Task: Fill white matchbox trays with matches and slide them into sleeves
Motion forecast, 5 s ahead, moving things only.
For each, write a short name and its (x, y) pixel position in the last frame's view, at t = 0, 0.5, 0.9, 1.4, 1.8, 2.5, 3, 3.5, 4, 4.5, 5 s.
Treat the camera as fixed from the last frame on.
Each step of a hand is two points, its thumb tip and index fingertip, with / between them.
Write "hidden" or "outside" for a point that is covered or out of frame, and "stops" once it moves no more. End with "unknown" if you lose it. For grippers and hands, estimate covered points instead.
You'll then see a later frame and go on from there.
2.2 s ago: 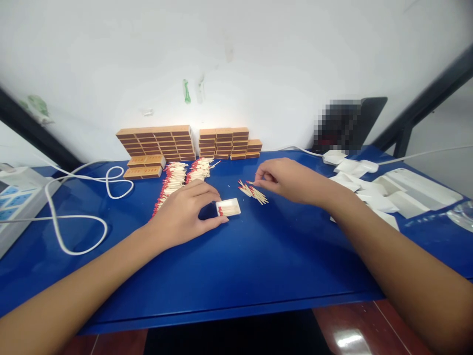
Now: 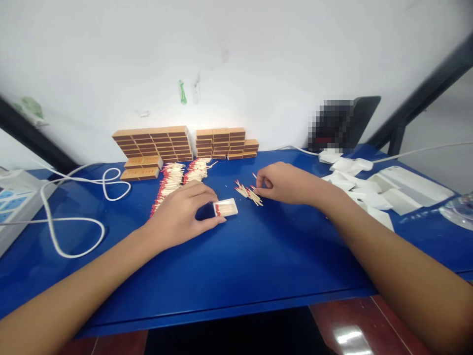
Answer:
red-tipped match: (257, 190) (249, 185) (224, 206) hidden hidden hidden hidden hidden hidden hidden hidden
red-tipped match: hidden hidden hidden hidden (253, 191) (254, 189) (241, 190) (224, 208) hidden hidden hidden
right hand: (260, 191)/(264, 194) (251, 183)/(256, 188) (229, 207)/(233, 211) (247, 184)/(250, 189) (258, 193)/(261, 197) (257, 189)/(261, 191) (241, 190)/(248, 194) (227, 208)/(230, 211) (252, 175)/(255, 179) (258, 196)/(264, 198) (264, 194)/(266, 197)

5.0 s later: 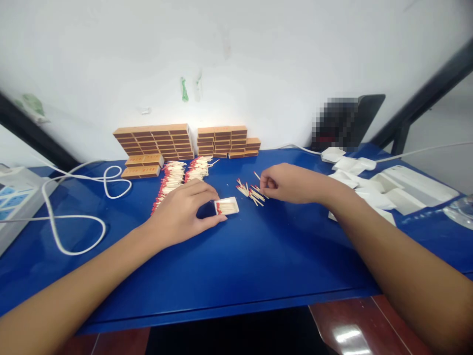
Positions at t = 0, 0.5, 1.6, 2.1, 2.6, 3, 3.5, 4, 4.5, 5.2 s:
red-tipped match: (259, 190) (263, 191) (229, 201) (229, 205) hidden hidden hidden hidden hidden hidden
red-tipped match: hidden hidden hidden hidden (257, 190) (258, 190) (235, 192) hidden hidden hidden
right hand: (265, 193)/(267, 196) (267, 190)/(269, 193) (235, 205)/(236, 206) (236, 206)/(236, 208) (262, 190)/(268, 192) (262, 193)/(267, 195) (242, 190)/(248, 196) (240, 192)/(242, 196) (260, 198)/(268, 199) (262, 193)/(263, 197)

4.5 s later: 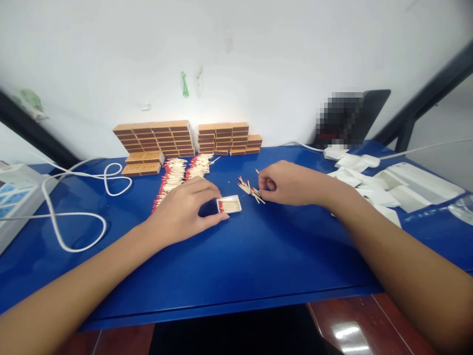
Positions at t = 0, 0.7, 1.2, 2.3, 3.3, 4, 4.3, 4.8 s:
right hand: (262, 196)/(269, 197) (263, 191)/(265, 195) (264, 188)/(265, 190) (257, 192)/(263, 193) (269, 190)/(271, 191) (264, 189)/(267, 194) (263, 190)/(267, 192) (267, 196)/(267, 195)

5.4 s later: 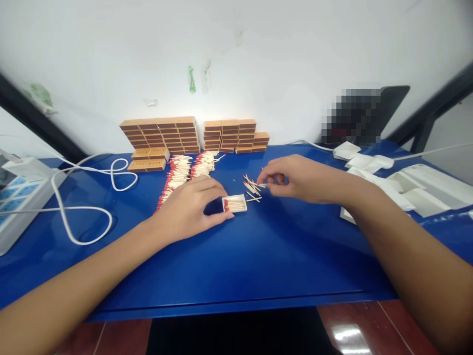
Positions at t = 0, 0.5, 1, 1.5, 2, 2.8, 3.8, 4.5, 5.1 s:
red-tipped match: (262, 185) (247, 187) (234, 200) (234, 199) hidden hidden hidden hidden hidden
red-tipped match: hidden hidden hidden hidden (254, 192) (248, 191) (236, 202) hidden hidden
right hand: (270, 188)/(260, 189) (249, 188)/(246, 191) (237, 200)/(236, 204) (238, 195)/(236, 199) (258, 190)/(266, 193) (254, 191)/(262, 196) (242, 198)/(245, 203) (257, 198)/(267, 203) (250, 190)/(253, 192)

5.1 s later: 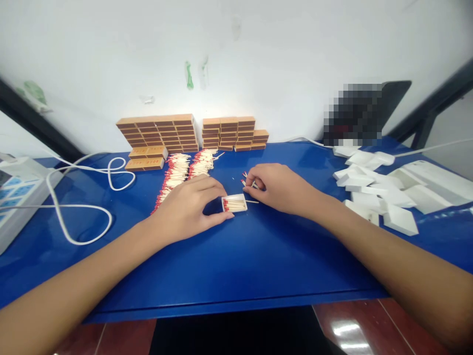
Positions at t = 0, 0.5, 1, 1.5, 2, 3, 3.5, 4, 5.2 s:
red-tipped match: (251, 201) (251, 201) (251, 192) (234, 198) hidden hidden hidden hidden hidden
red-tipped match: hidden hidden hidden hidden (247, 185) (242, 185) (232, 203) (232, 202) hidden
right hand: (249, 188)/(252, 191) (255, 196)/(262, 202) (256, 189)/(261, 195) (238, 198)/(239, 201) (249, 182)/(254, 184) (249, 184)/(253, 189) (240, 203)/(243, 208) (240, 204)/(244, 210) (261, 188)/(267, 192)

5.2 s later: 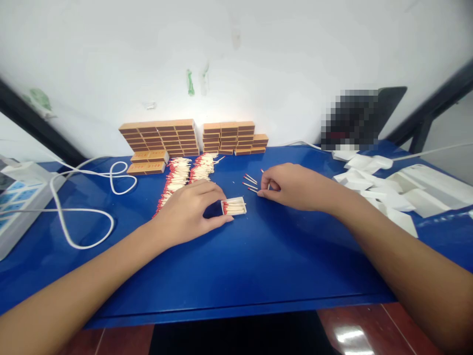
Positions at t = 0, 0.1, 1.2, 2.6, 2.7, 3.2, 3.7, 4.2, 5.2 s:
red-tipped match: (255, 190) (255, 191) (248, 188) (246, 188) (246, 188) (246, 188) (240, 191) (234, 197) hidden
right hand: (261, 192)/(267, 195) (262, 192)/(267, 196) (256, 186)/(258, 190) (254, 185)/(257, 192) (255, 186)/(256, 192) (255, 186)/(257, 192) (249, 188)/(254, 194) (245, 195)/(249, 200) (256, 181)/(255, 185)

